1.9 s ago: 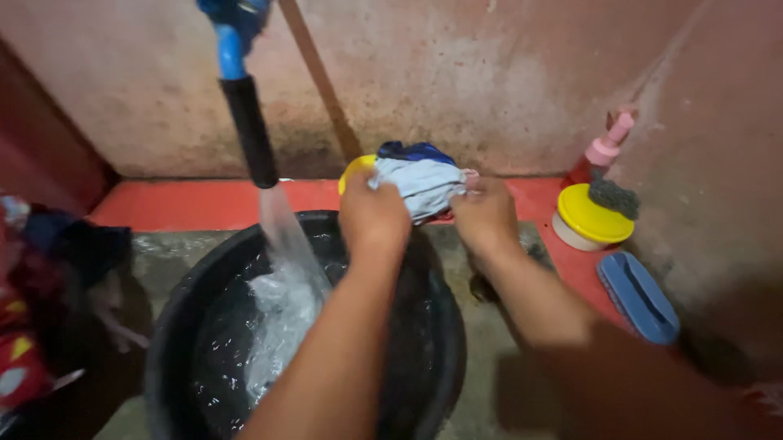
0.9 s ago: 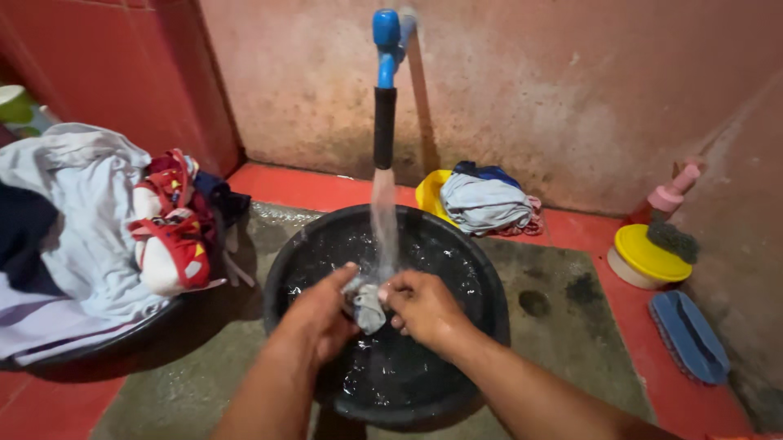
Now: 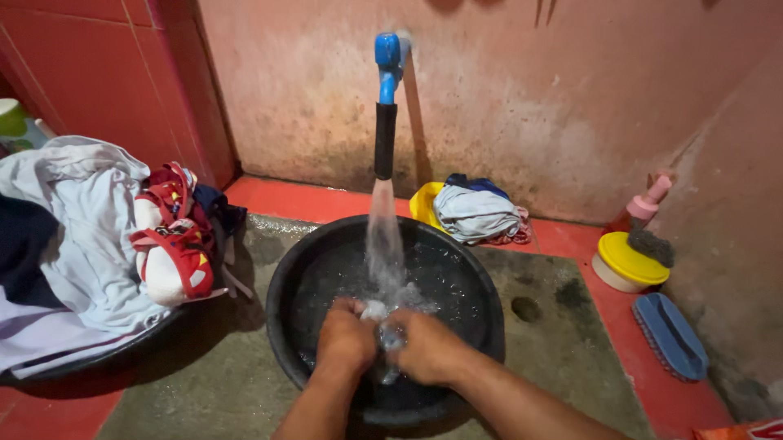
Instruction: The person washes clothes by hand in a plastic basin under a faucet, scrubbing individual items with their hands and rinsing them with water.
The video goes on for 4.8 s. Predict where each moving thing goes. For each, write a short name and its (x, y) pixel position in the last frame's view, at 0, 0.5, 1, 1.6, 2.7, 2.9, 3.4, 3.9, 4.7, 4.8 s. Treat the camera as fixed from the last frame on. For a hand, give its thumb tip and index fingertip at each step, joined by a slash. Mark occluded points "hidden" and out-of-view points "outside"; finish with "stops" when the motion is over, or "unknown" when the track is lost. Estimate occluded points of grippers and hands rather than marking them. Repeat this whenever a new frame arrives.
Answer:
small grey sock: (382, 325) (373, 274) (345, 282) (367, 275) (381, 285) (381, 285) (381, 285) (387, 306) (378, 278) (363, 271)
blue faucet handle: (387, 49) (387, 49) (387, 49) (387, 49) (387, 57) (389, 54) (372, 59) (370, 53) stops
left hand: (369, 315)/(357, 310) (358, 270)/(360, 282) (302, 263)/(318, 263) (357, 297)/(350, 291) (401, 73)/(376, 119) (399, 59)/(379, 119) (344, 63)/(373, 127) (364, 296)/(354, 287) (357, 255)/(369, 277) (349, 248)/(366, 270)
right hand: (388, 351)/(385, 328) (394, 251)/(386, 267) (427, 253)/(422, 263) (393, 272)/(388, 262) (422, 176)/(402, 187) (414, 180)/(392, 190) (410, 200)/(394, 209) (390, 294)/(397, 298) (388, 254)/(388, 246) (372, 281)/(374, 274)

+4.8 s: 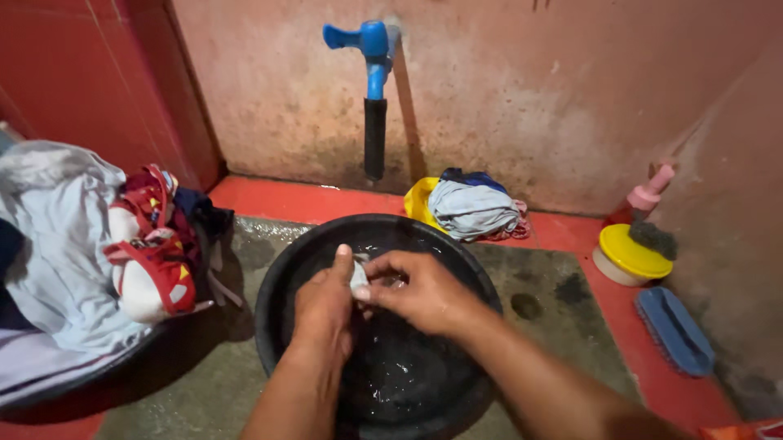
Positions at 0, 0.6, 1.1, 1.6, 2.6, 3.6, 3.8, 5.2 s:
small grey sock: (360, 279) (371, 304) (364, 299) (372, 306) (354, 302) (380, 281) (363, 287) (366, 287)
left hand: (345, 249)/(363, 272) (335, 276)/(353, 284) (347, 292)/(352, 295) (352, 277)/(369, 283) (346, 283)/(347, 285) (354, 288)/(365, 294) (324, 269)/(343, 272) (343, 273)/(357, 282)
right hand: (369, 285)/(371, 277) (376, 286)/(368, 297) (383, 279)/(361, 283) (376, 276)/(378, 290) (378, 280)/(379, 288) (404, 256)/(406, 271) (400, 273)/(398, 283) (365, 286)/(377, 282)

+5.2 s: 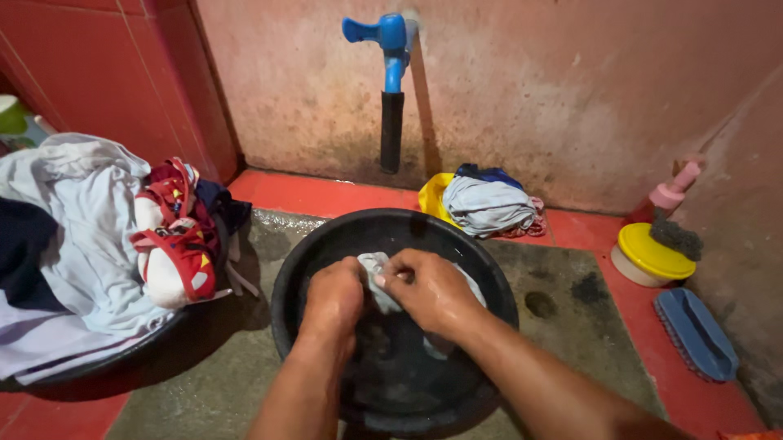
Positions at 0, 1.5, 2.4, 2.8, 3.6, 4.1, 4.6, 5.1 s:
small grey sock: (378, 280) (392, 275) (383, 270) (381, 333) (403, 282) (385, 290) (362, 256) (397, 287)
left hand: (356, 266)/(369, 275) (374, 275)/(369, 258) (362, 232)/(360, 251) (372, 326)/(353, 325) (366, 285)/(361, 296) (362, 291)/(346, 281) (365, 258)/(388, 264) (380, 266)/(401, 267)
right hand: (377, 279)/(389, 276) (406, 258)/(409, 251) (392, 246)/(400, 251) (402, 318)/(406, 303) (461, 224)/(461, 238) (409, 288)/(411, 274) (372, 247)/(384, 236) (396, 240)/(394, 245)

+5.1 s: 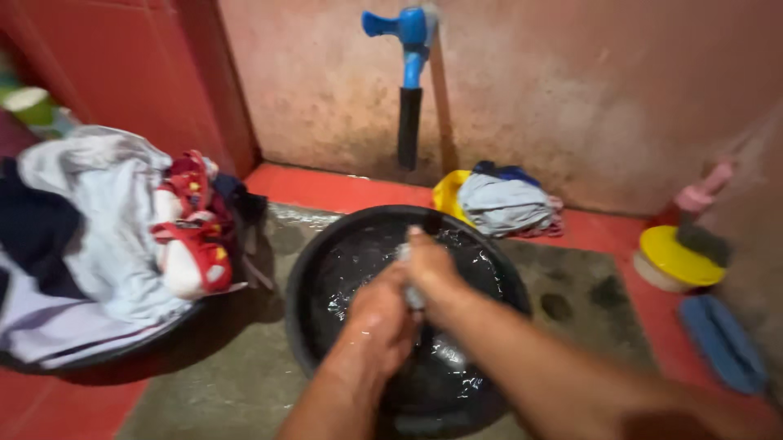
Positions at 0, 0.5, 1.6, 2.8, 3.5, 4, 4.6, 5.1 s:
small grey sock: (411, 279) (383, 286) (366, 289) (408, 254) (429, 255) (443, 256) (462, 235) (422, 178)
left hand: (394, 257)/(416, 258) (370, 273)/(381, 285) (358, 257)/(381, 268) (393, 230)/(361, 212) (400, 234)/(414, 249) (425, 218)/(437, 240) (449, 224)/(455, 224) (421, 219)/(416, 227)
right hand: (411, 231)/(408, 236) (396, 264)/(397, 269) (370, 265)/(377, 280) (403, 226)/(374, 244) (411, 240)/(394, 252) (445, 210)/(425, 234) (475, 227)/(472, 237) (465, 231)/(458, 229)

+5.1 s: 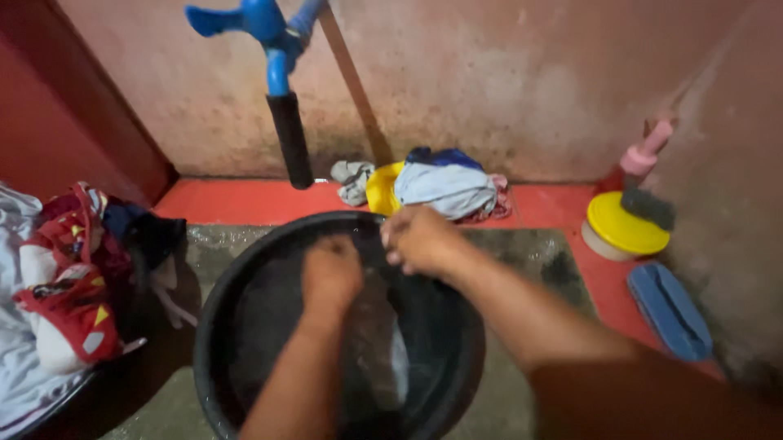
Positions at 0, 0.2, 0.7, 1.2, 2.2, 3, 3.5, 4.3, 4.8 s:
small grey sock: (385, 348) (365, 299) (363, 310) (362, 323) (356, 291) (347, 323) (348, 326) (348, 330) (346, 301)
left hand: (345, 233)/(345, 241) (371, 315)/(363, 306) (339, 249)/(338, 267) (334, 310)/(348, 333) (335, 275)/(373, 279) (330, 313)/(313, 300) (304, 272)/(329, 274) (334, 309)/(319, 308) (310, 281)/(318, 284)
right hand: (393, 242)/(388, 239) (388, 313)/(384, 294) (361, 262)/(342, 293) (363, 303)/(379, 287) (352, 241)/(334, 275) (350, 295)/(341, 295) (296, 277)/(287, 299) (375, 275)/(377, 276) (338, 290)/(353, 301)

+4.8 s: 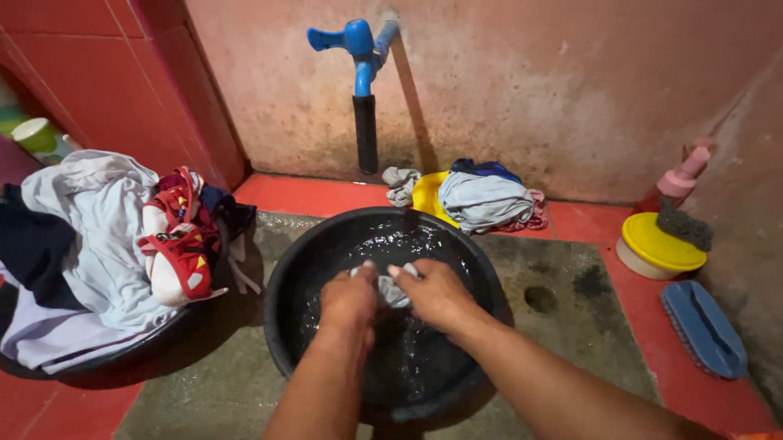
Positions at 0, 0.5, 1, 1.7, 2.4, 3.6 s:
small grey sock: (390, 288) (391, 299) (419, 263) hidden hidden (403, 178)
left hand: (365, 261)/(370, 267) (374, 275)/(386, 281) (409, 258)/(396, 267) (393, 238)/(413, 255) (374, 249)/(401, 269) (392, 184)/(405, 179)
right hand: (390, 268)/(400, 282) (389, 273)/(389, 289) (407, 236)/(386, 255) (403, 231)/(387, 256) (398, 241)/(394, 265) (440, 173)/(421, 182)

